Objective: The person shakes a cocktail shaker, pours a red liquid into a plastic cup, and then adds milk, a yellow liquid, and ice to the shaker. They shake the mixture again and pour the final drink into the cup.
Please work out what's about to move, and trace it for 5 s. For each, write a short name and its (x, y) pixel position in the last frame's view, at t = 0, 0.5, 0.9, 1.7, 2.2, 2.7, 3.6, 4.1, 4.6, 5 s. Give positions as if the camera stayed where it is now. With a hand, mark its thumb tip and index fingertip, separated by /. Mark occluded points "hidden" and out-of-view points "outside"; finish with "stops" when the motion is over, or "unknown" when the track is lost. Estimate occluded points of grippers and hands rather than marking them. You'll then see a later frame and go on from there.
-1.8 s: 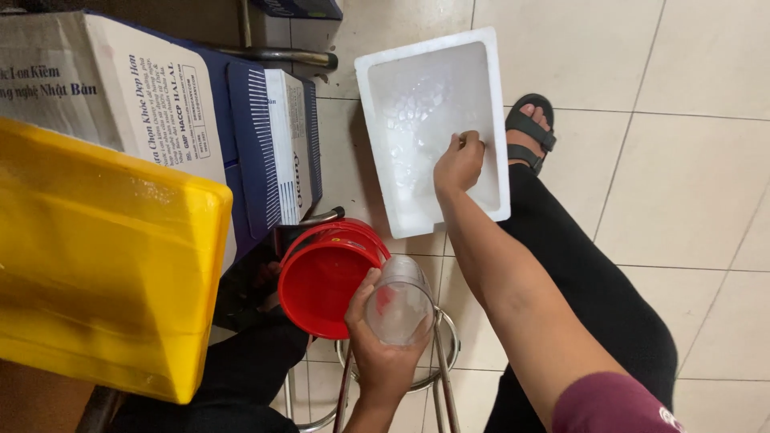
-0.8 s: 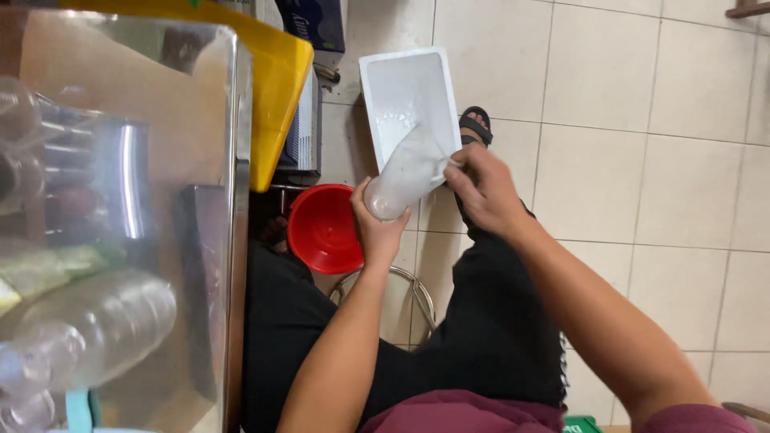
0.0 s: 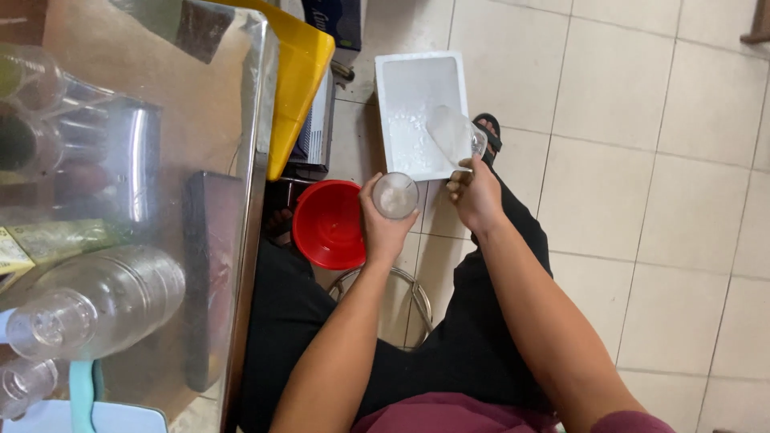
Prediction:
clear plastic shaker body: (395, 196) (368, 214) (331, 265) outside outside (98, 388) (109, 375) stops
clear domed shaker top: (102, 301) (102, 301) (102, 301) outside outside (31, 406) outside stops
yellow box lid: (297, 84) (297, 84) (297, 84) (297, 84) (297, 84) (297, 84) (384, 104) (418, 98) (418, 89) (390, 92)
white foam ice box: (421, 114) (421, 114) (421, 114) (421, 114) (421, 114) (421, 114) (421, 114) (410, 114) (398, 113) (388, 112)
left hand: (418, 216)/(377, 176) (393, 235)/(346, 197) (366, 297)/(311, 258) outside outside (184, 357)/outside (370, 205)/(324, 188) (382, 154)/(367, 129) (383, 152)/(366, 130) (348, 154)/(332, 139)
right hand: (472, 158)/(460, 164) (434, 171)/(431, 162) (345, 222)/(337, 204) outside outside (307, 113)/(349, 88) (438, 190)/(451, 173) (441, 148)/(465, 129) (425, 134)/(455, 114) (410, 149)/(427, 117)

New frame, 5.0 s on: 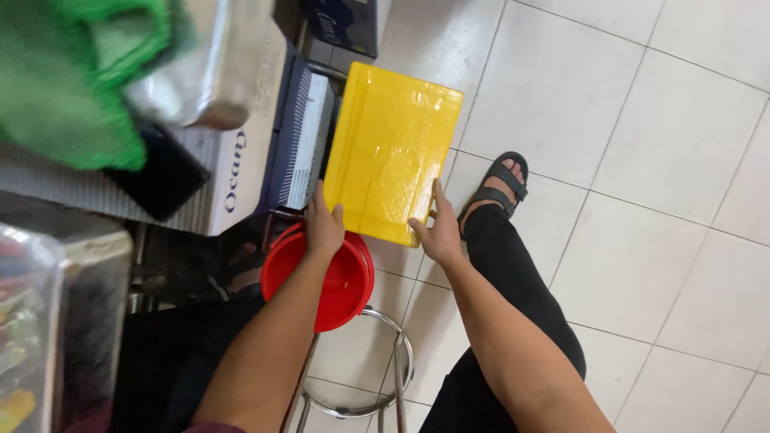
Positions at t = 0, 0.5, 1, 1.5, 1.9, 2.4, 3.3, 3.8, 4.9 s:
yellow box lid: (392, 154) (371, 166) (345, 231) stops
white foam ice box: (392, 162) (375, 172) (343, 261) (288, 409) hidden hidden hidden hidden hidden
left hand: (336, 206)/(320, 183) (334, 227)/(305, 197) (322, 293)/(296, 270) (269, 399)/(259, 370) outside outside unknown
right hand: (410, 217)/(439, 177) (407, 225)/(419, 182) (399, 257)/(402, 236) outside/(259, 422) outside unknown

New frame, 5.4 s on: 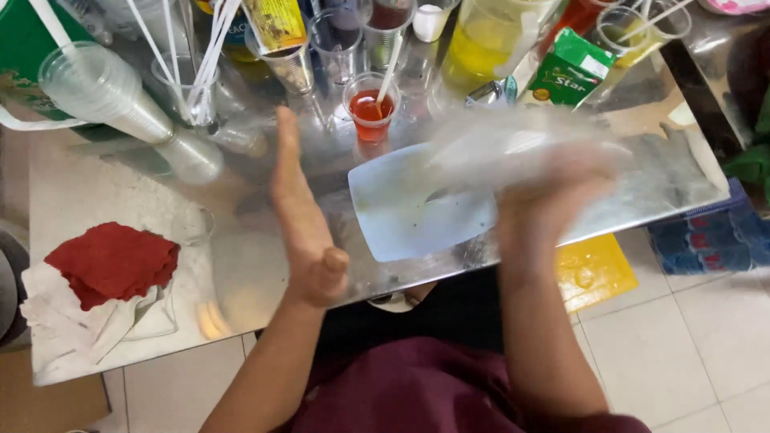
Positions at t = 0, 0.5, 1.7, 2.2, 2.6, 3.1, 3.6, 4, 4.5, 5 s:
clear plastic shaker body: (481, 154) (488, 147) (425, 174) (469, 150) (469, 158) (459, 156) (450, 155) (450, 168) (438, 164) (432, 168)
clear domed shaker top: (565, 144) (555, 147) (510, 146) (565, 125) (564, 129) (552, 135) (548, 129) (534, 135) (520, 137) (518, 134)
small clear shaker cap: (611, 154) hidden (547, 140) (611, 116) (609, 120) (599, 132) (591, 122) (573, 126) (561, 129) (557, 125)
left hand: (347, 258)/(297, 140) (356, 262)/(282, 131) (347, 222)/(313, 92) (333, 201)/(295, 91) (363, 188)/(331, 106) (418, 211)/(371, 135) (428, 221)/(376, 140) (425, 227)/(379, 148) (418, 228)/(382, 157) (411, 222)/(375, 154)
right hand: (566, 170)/(560, 128) (549, 153)/(540, 132) (501, 155)/(548, 145) (528, 125)/(601, 106) (519, 133)/(619, 114) (512, 138)/(598, 124) (523, 133)/(581, 116) (507, 142)/(577, 123) (490, 144)/(566, 118) (475, 145)/(569, 112)

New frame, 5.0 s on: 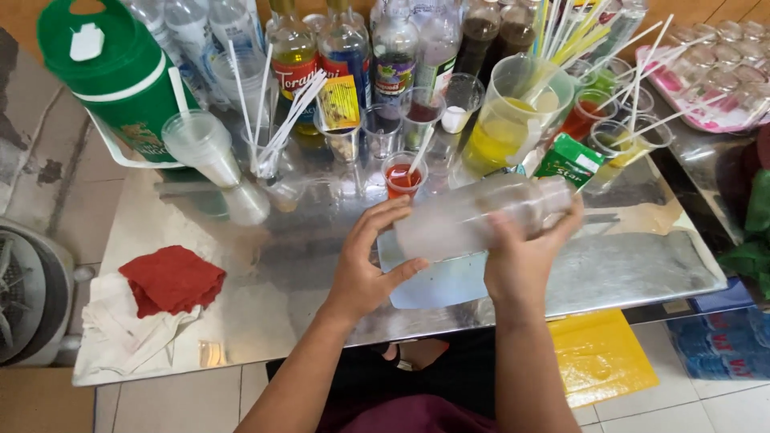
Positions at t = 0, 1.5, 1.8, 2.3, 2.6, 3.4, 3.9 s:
clear plastic shaker body: (451, 224) (431, 225) (432, 227) (442, 229) (431, 225) (458, 221) (447, 221)
clear domed shaker top: (526, 203) (504, 206) (506, 209) (514, 212) (504, 203) (527, 201) (516, 199)
small clear shaker cap: (556, 196) (536, 199) (538, 202) (545, 204) (535, 194) (555, 196) (549, 187)
red cloth: (172, 280) (172, 280) (172, 280) (185, 270) (192, 257) (350, 222) (350, 293)
left hand: (431, 261)/(407, 204) (428, 264)/(403, 206) (419, 258)/(400, 207) (220, 277)/(164, 240) (213, 258)/(208, 236) (369, 242)/(362, 195) (376, 311)/(344, 254)
right hand: (489, 207)/(567, 189) (479, 209)/(541, 192) (475, 213)/(542, 195) (486, 220)/(535, 191) (476, 212)/(543, 184) (501, 209)/(553, 189) (495, 208)/(561, 180)

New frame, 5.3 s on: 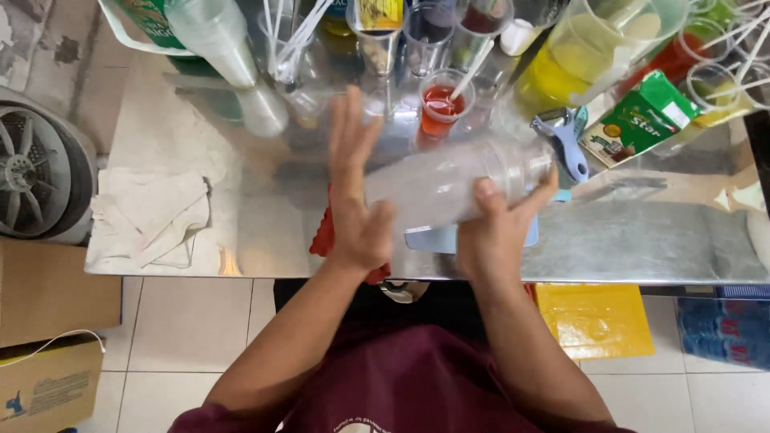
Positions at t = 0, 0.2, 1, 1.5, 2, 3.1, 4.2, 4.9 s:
clear plastic shaker body: (421, 190) (499, 145) (485, 154) (458, 167) (422, 194) (421, 190) (424, 193) (354, 194)
clear domed shaker top: (503, 165) (569, 165) (567, 164) (546, 156) (498, 167) (500, 164) (345, 161) (263, 162)
small clear shaker cap: (537, 158) (599, 178) (600, 171) (584, 151) (528, 157) (538, 153) (303, 147) (220, 146)
left hand: (385, 197)/(352, 108) (360, 194)/(330, 104) (376, 188)/(367, 127) (385, 189)/(380, 131) (390, 192)/(392, 141) (387, 194)/(389, 151) (406, 192)/(297, 126) (262, 180)/(222, 139)
right hand: (505, 178)/(556, 158) (551, 165)/(587, 164) (551, 155)/(592, 165) (525, 160)/(582, 161) (492, 174)/(553, 155) (504, 169)/(567, 158) (441, 238)/(454, 157) (479, 197)/(479, 170)

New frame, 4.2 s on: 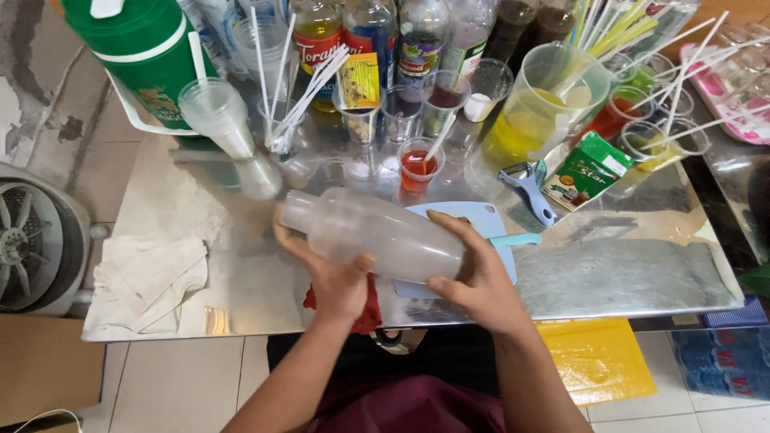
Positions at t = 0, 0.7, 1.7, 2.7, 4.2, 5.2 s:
clear plastic shaker body: (409, 245) (346, 249) (322, 217) (324, 199) (392, 254) (382, 249)
clear domed shaker top: (337, 221) (263, 225) (242, 212) (241, 194) (331, 212) (302, 214)
small clear shaker cap: (300, 210) (225, 213) (206, 212) (201, 193) (300, 192) (269, 201)
left hand: (392, 246)/(294, 193) (262, 241)/(226, 206) (274, 231)/(238, 223) (264, 187)/(188, 207) (367, 225)/(264, 185) (346, 218)/(241, 202)
right hand: (427, 287)/(434, 213) (460, 247)/(458, 223) (461, 242)/(460, 225) (459, 241)/(457, 225) (443, 243)/(440, 228) (447, 240)/(441, 229)

